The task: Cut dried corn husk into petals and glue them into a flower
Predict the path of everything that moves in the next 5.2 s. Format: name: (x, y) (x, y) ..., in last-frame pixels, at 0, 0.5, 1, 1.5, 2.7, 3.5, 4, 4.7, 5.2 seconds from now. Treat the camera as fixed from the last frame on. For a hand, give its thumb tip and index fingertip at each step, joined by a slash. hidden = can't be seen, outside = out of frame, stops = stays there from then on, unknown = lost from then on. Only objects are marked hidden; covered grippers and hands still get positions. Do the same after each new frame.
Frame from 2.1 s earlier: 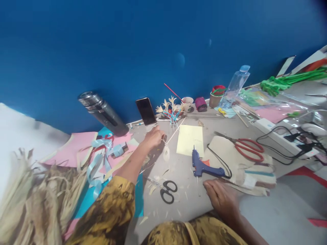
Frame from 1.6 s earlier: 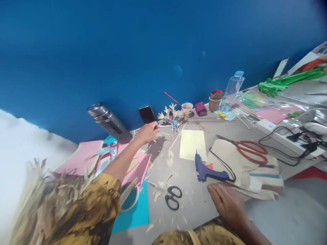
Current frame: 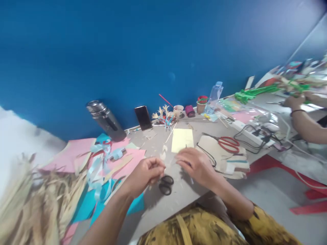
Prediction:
corn husk flower on a thin stem: (149, 136) (149, 136) (149, 136) (149, 136) (147, 135) (138, 142) (138, 145) (135, 144) (134, 147)
thin corn husk strip: (162, 159) (168, 168) (173, 178) hidden (180, 176) (163, 163) (151, 173) (158, 170) (158, 170)
left hand: (166, 169)/(162, 168) (165, 186)/(164, 188) (157, 181)/(156, 187) (164, 184)/(166, 186) (144, 137)/(146, 138) (145, 146)/(142, 147) (149, 153)/(145, 154) (143, 149)/(143, 148) (144, 151)/(145, 152)
right hand: (178, 160)/(175, 158) (179, 180)/(178, 177) (181, 173)/(182, 179) (171, 174)/(173, 178) (185, 163)/(187, 173) (173, 163)/(162, 159) (164, 171)/(148, 168) (165, 166)/(165, 172) (166, 168)/(164, 174)

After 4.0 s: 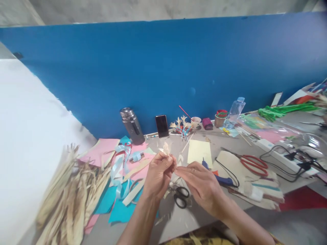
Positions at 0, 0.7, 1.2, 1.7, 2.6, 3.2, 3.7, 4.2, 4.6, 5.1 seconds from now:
thin corn husk strip: (175, 178) (182, 176) (181, 176) (181, 176) stops
left hand: (175, 158)/(169, 159) (170, 153)/(169, 153) (171, 155)/(170, 156) (172, 156)/(170, 158) (173, 157)/(171, 160) (175, 159)/(172, 162) (177, 161)/(173, 164) (178, 162)/(173, 165) (178, 162)/(173, 165) (180, 163)/(175, 165)
right hand: (187, 179)/(173, 172) (189, 173)/(187, 180) (189, 175)/(187, 182) (190, 176)/(187, 182) (190, 178)/(188, 183) (191, 178)/(188, 183) (191, 179)/(189, 185) stops

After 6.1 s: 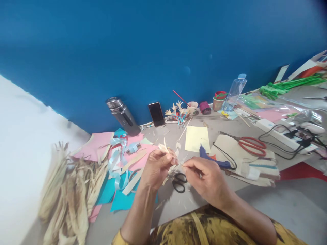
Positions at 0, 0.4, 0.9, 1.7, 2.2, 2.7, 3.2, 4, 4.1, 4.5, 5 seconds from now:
corn husk flower on a thin stem: (163, 148) (162, 149) (164, 147) (166, 150) (166, 150) (169, 149) (170, 150) (170, 157) (171, 157) (168, 156) (150, 141)
thin corn husk strip: (180, 166) (179, 166) (180, 166) (179, 165) (178, 165) (181, 163) (178, 165) (178, 165) (177, 167) (174, 177) (182, 169)
left hand: (173, 156)/(171, 159) (171, 158)/(173, 153) (169, 154)/(173, 155) (176, 159)/(175, 163) (176, 158)/(176, 164) (180, 162)/(179, 164) (176, 162)/(176, 165) (177, 167)/(179, 168) (176, 167)/(177, 169) (174, 175)/(175, 173) (165, 156)/(163, 153)
right hand: (187, 168)/(185, 175) (186, 166)/(183, 172) (185, 167)/(182, 172) (186, 168)/(183, 176) (184, 166)/(181, 175) (185, 164)/(182, 171) (181, 167)/(180, 172) (182, 166)/(178, 170) (180, 168)/(176, 170) (178, 180)/(175, 183) (186, 168)/(184, 169)

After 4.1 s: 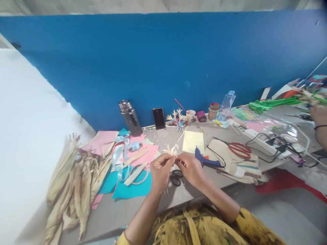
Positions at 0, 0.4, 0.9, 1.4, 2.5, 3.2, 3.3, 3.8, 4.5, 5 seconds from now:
corn husk flower on a thin stem: (171, 151) (169, 150) (154, 136) (160, 131) (155, 133) (159, 136) (159, 138) (160, 142) (154, 140) (153, 139)
thin corn husk strip: (176, 159) (172, 168) (179, 162) (171, 155) (168, 152) (169, 153) (170, 152) (170, 152) (169, 155) (168, 155)
left hand: (175, 158)/(175, 160) (173, 164)/(174, 164) (166, 148)/(164, 148) (171, 148)/(169, 146) (164, 146)/(164, 147) (168, 148)/(168, 149) (169, 149)/(169, 149) (169, 149)/(170, 151) (166, 147)/(166, 151) (165, 146)/(166, 150)
right hand: (178, 162)/(174, 164) (176, 171)/(173, 174) (183, 161)/(181, 163) (173, 157)/(173, 162) (169, 152)/(171, 155) (172, 153)/(173, 156) (172, 153)/(172, 156) (172, 153)/(173, 156) (173, 155)/(173, 158) (172, 155)/(171, 159)

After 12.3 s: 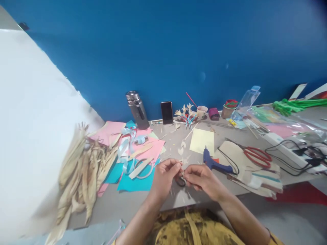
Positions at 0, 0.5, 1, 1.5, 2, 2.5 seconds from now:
short narrow corn husk piece: (183, 169) (166, 148) (183, 155) (182, 157) (180, 156) (178, 156)
left hand: (183, 165)/(183, 168) (164, 147)/(163, 149) (178, 152)/(176, 153) (182, 156)/(179, 158) (180, 154)/(178, 158) (178, 152)/(176, 158)
right hand: (182, 175)/(185, 182) (188, 164)/(188, 164) (184, 150)/(185, 154) (182, 152)/(184, 158) (181, 152)/(183, 158) (179, 153)/(180, 158)

